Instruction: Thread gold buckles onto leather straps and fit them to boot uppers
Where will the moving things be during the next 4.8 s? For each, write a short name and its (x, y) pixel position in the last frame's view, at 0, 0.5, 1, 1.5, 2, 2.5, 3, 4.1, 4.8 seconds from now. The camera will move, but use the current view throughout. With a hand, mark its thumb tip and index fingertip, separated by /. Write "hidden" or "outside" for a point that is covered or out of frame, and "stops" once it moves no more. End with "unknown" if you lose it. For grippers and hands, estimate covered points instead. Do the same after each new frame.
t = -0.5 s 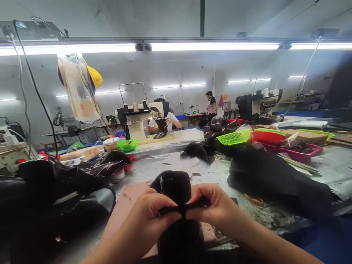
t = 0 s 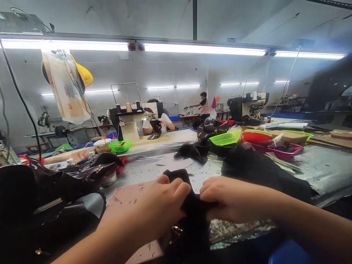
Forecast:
dark leather boot upper with gold buckle: (190, 216) (196, 223) (193, 235) (196, 245) (194, 231) (190, 225) (187, 217) (167, 197) (156, 226)
left hand: (180, 212)/(184, 201) (184, 212)/(185, 212) (183, 231)/(179, 228) (179, 231)/(170, 240) (185, 225)/(183, 222) (178, 217)/(167, 215) (169, 230)/(163, 204) (145, 169)/(147, 171) (132, 226)/(137, 228)
right hand: (208, 217)/(214, 216) (218, 224)/(215, 224) (218, 237)/(215, 238) (221, 243)/(206, 242) (203, 229)/(207, 230) (205, 228)/(214, 229) (195, 227)/(201, 229) unknown

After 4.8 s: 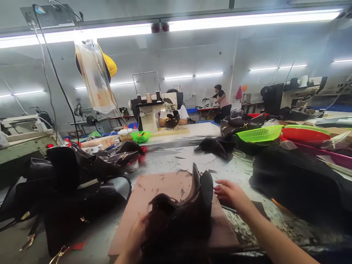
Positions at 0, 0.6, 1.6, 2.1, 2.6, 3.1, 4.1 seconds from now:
dark leather boot upper with gold buckle: (181, 216) (184, 208) (178, 213) (181, 214) (182, 215) (181, 214) (181, 212)
left hand: (158, 213)/(162, 214) (169, 232)/(174, 216) (154, 226)/(163, 225) (155, 225)/(162, 222) (158, 223)/(164, 221) (156, 221)/(162, 216) (159, 222)/(165, 214)
right hand: (215, 185)/(212, 185) (201, 188)/(197, 180) (194, 214)/(192, 212) (193, 208)/(188, 204) (199, 215)/(199, 209) (197, 220)/(191, 211) (212, 217)/(204, 220)

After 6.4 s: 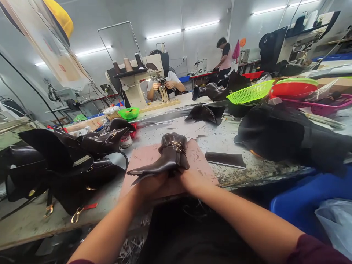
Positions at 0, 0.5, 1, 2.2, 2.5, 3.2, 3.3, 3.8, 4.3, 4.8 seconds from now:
dark leather boot upper with gold buckle: (168, 158) (165, 158) (167, 150) (178, 153) (179, 151) (180, 152) (180, 152) (180, 154) (182, 150) (180, 159)
left hand: (165, 176)/(170, 175) (174, 179)/(177, 176) (182, 166)/(185, 161) (169, 173)/(169, 172) (164, 164)/(166, 162) (167, 168)/(169, 169) (167, 171)/(169, 171) (170, 171)/(171, 172) (186, 168)/(185, 162) (174, 175)/(177, 168)
right hand: (181, 178)/(175, 174) (186, 179)/(176, 174) (186, 158)/(184, 153) (189, 154)/(187, 153) (189, 158)/(188, 156) (187, 163)/(188, 152) (192, 163)/(190, 152) (193, 164)/(192, 151) (191, 163)/(191, 157) (189, 171)/(185, 168)

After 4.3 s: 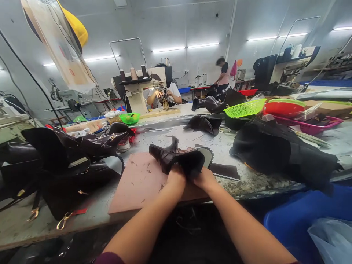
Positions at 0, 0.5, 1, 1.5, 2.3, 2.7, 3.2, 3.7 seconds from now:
dark leather boot upper with gold buckle: (180, 159) (177, 168) (177, 170) (176, 174) (171, 170) (171, 168) (171, 164) (173, 161)
left hand: (183, 178)/(182, 171) (171, 184)/(174, 177) unknown
right hand: (188, 172)/(188, 166) (186, 180)/(182, 177) (171, 177)/(170, 177) (196, 185)/(190, 179) (195, 177)/(194, 177) (200, 172)/(202, 173) (205, 175)/(199, 176) (175, 160)/(175, 160)

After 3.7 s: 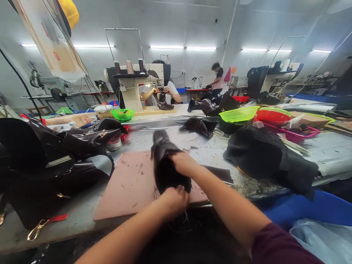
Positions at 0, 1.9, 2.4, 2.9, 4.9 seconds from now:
dark leather boot upper with gold buckle: (168, 163) (171, 167) (171, 174) (172, 168) (158, 184)
left hand: (186, 197)/(183, 195) (164, 188)/(168, 186) (166, 190)/(170, 188) (154, 196)/(156, 193) unknown

